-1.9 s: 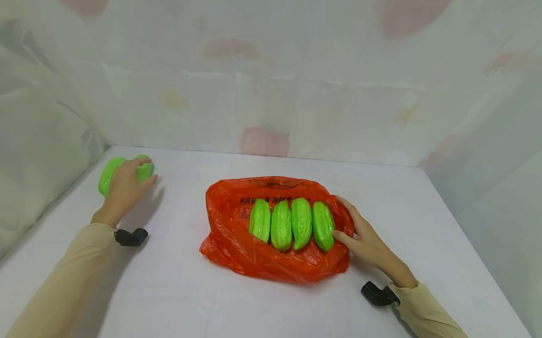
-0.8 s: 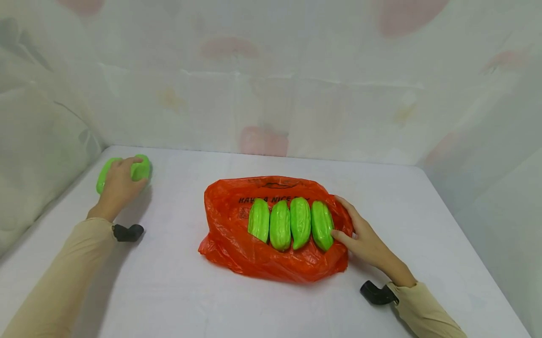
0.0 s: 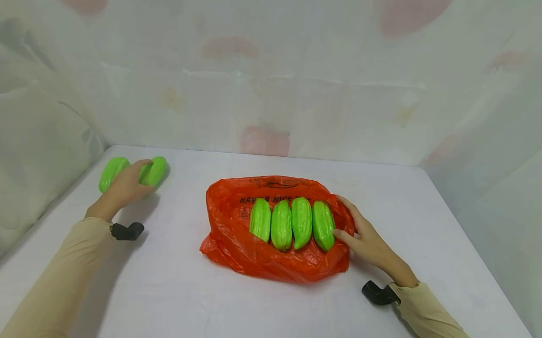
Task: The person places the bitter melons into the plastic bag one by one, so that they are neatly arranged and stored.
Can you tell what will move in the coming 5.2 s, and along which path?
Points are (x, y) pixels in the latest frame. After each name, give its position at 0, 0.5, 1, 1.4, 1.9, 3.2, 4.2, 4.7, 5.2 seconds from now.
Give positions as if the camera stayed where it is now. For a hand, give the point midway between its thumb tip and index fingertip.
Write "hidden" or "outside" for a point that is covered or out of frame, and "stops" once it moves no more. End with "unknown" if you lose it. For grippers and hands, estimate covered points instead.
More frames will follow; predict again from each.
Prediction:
green bitter melon: (152, 176) (160, 180) (165, 184) (165, 183) (169, 182) (187, 180) (209, 178) (230, 181) (247, 186)
left hand: (142, 174) (149, 180) (158, 180) (162, 180) (167, 178) (184, 177) (207, 176) (227, 180) (245, 188)

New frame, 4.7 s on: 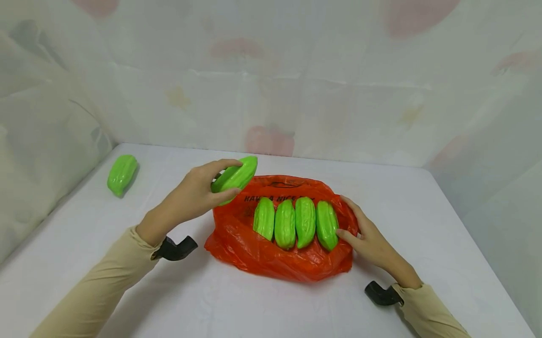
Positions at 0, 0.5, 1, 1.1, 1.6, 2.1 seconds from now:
green bitter melon: (235, 179) (252, 185) (257, 193) (257, 194) (250, 201) (246, 203)
left hand: (233, 179) (250, 187) (254, 194) (253, 196) (248, 203) (245, 200)

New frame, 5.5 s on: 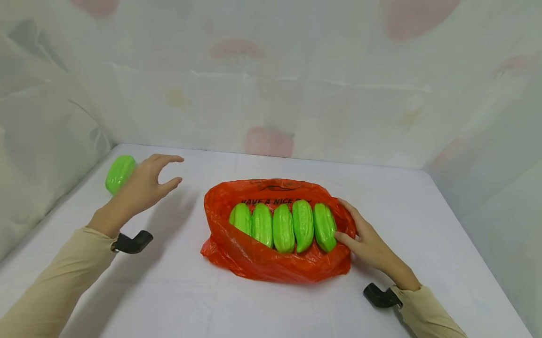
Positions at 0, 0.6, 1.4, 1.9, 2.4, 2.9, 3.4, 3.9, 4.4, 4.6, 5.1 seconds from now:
green bitter melon: (120, 176) (120, 176) (120, 176) (121, 174) (121, 172) (125, 172) (131, 174) (131, 174) (137, 172) (139, 171) (147, 170)
left hand: (174, 170) (156, 168) (132, 166) (123, 166) (119, 168) (118, 170) (122, 173) (124, 171) (130, 170) (133, 170) (141, 168)

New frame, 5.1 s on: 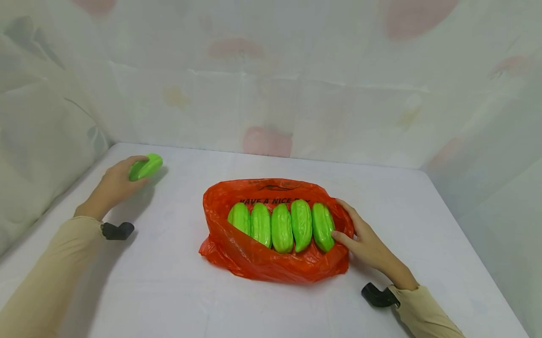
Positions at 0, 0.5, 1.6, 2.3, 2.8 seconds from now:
green bitter melon: (145, 169) (156, 167) (180, 163) (193, 163) (206, 166)
left hand: (139, 168) (151, 166) (175, 165) (188, 166) (201, 170)

